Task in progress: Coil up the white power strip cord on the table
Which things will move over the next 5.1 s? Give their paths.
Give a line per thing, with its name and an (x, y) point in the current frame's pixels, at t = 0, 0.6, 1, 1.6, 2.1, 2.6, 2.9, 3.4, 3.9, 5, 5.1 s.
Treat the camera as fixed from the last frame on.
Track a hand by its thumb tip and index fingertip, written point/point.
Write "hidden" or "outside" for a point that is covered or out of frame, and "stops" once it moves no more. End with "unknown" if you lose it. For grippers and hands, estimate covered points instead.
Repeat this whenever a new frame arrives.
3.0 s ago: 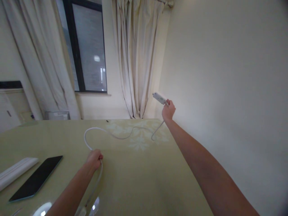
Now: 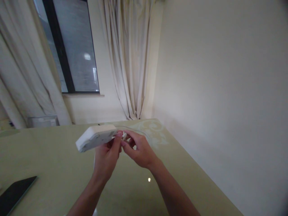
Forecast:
white power strip with cord and plug: (96, 137) (83, 135) (87, 127) (28, 142) (104, 121) (142, 121) (142, 122) (135, 141) (121, 152) (120, 173) (129, 167)
right hand: (122, 143)/(119, 134) (126, 145)/(122, 143) (124, 162)/(121, 161) (200, 124)/(196, 126) (147, 125)/(145, 125) (130, 131)/(125, 132) (130, 129)/(126, 137) (128, 133)/(125, 134) (130, 143)/(122, 146) (126, 150)/(119, 148) (129, 148)/(124, 146)

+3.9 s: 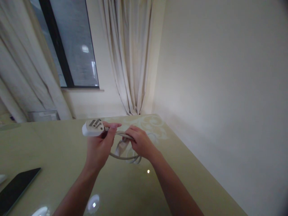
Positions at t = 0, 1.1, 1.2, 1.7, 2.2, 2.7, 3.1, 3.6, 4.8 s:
white power strip with cord and plug: (122, 146) (121, 166) (131, 160) (204, 112) (186, 108) (172, 105) (159, 103) (155, 104) (258, 112)
left hand: (116, 123)/(118, 125) (117, 124)/(120, 129) (115, 124)/(118, 128) (73, 135)/(74, 136) (120, 128)/(121, 136) (146, 148)/(146, 148) (144, 150)/(140, 146) (140, 151)/(140, 148) (84, 131)/(78, 128)
right hand: (131, 138)/(124, 140) (128, 144)/(121, 142) (131, 142)/(125, 141) (186, 112)/(182, 117) (179, 112)/(173, 117) (165, 113)/(161, 117) (155, 115)/(151, 119) (153, 120)/(146, 126) (235, 112)/(221, 117)

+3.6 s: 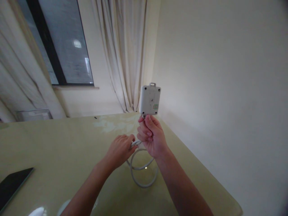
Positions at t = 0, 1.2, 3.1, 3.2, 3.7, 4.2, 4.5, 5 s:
white power strip with cord and plug: (150, 100) (240, 103) (112, 132) (119, 131) (116, 134) (85, 131) (91, 140) (91, 141)
left hand: (136, 146)/(136, 144) (78, 129)/(71, 126) (128, 139)/(136, 134) (125, 136)/(129, 130) (123, 137)/(116, 133) (93, 127)/(87, 128) (102, 134)/(98, 129) (121, 147)/(126, 139)
right hand: (147, 115)/(140, 122) (225, 104)/(212, 110) unknown

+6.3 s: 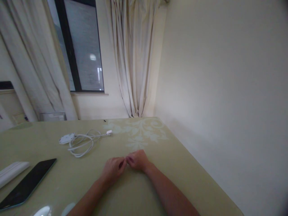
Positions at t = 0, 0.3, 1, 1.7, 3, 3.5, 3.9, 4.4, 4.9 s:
white power strip with cord and plug: (67, 139) (67, 139) (67, 139) (67, 139) (118, 139) (127, 132) (137, 127) (129, 144) (126, 151)
left hand: (126, 160)/(124, 168) (127, 165)/(125, 172) (125, 168)/(123, 175) (93, 150)/(87, 143) (120, 142)/(114, 135) (128, 137)/(121, 126) (131, 163)/(125, 170) (128, 141)/(126, 146) (124, 138)/(122, 143)
right hand: (127, 159)/(130, 162) (128, 162)/(129, 164) (126, 161)/(129, 164) (127, 161)/(130, 166) (130, 145)/(132, 149) (126, 148)/(126, 128) (132, 131)/(136, 131) (128, 140)/(131, 147) (128, 160)/(128, 151)

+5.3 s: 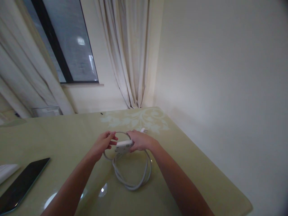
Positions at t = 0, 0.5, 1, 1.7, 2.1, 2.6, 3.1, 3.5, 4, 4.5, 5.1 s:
white power strip with cord and plug: (124, 146) (153, 103) (172, 100) (145, 106) (122, 130) (126, 124) (115, 128) (112, 128) (113, 128) (137, 155) (133, 143)
left hand: (118, 131)/(115, 137) (116, 131)/(118, 129) (120, 126)/(124, 126) (119, 130)/(119, 130) (110, 123)/(112, 129) (111, 126)/(103, 118) (94, 119)/(96, 119) (90, 117)/(92, 115) (82, 113)/(88, 111) (95, 130)/(104, 129) (98, 117)/(99, 117)
right hand: (130, 152)/(126, 139) (151, 107)/(152, 103) (165, 102)/(170, 100) (139, 110)/(141, 108) (117, 133)/(121, 127) (120, 127)/(123, 120) (117, 159)/(114, 142) (115, 147)/(111, 134) (134, 120)/(134, 127) (136, 117)/(134, 122) (132, 117)/(127, 121)

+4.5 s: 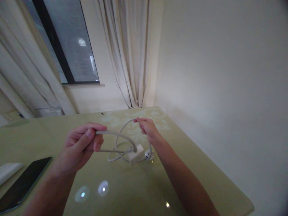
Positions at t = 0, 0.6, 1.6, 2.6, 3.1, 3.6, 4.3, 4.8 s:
white power strip with cord and plug: (136, 154) (132, 142) (131, 145) (106, 136) (96, 130) (92, 130) (87, 131) (103, 131)
left hand: (94, 130)/(103, 128) (97, 116)/(99, 117) (124, 129)/(121, 124) (104, 122)/(94, 124) (95, 125)/(96, 123) (92, 127)/(88, 118) (111, 125)/(112, 131) (112, 124)/(113, 128)
right hand: (135, 117)/(133, 122) (131, 117)/(126, 120) (125, 123)/(121, 127) (135, 116)/(136, 124) (138, 121)/(137, 117) (128, 146)/(129, 145) (140, 124)/(138, 129) (145, 119)/(145, 122)

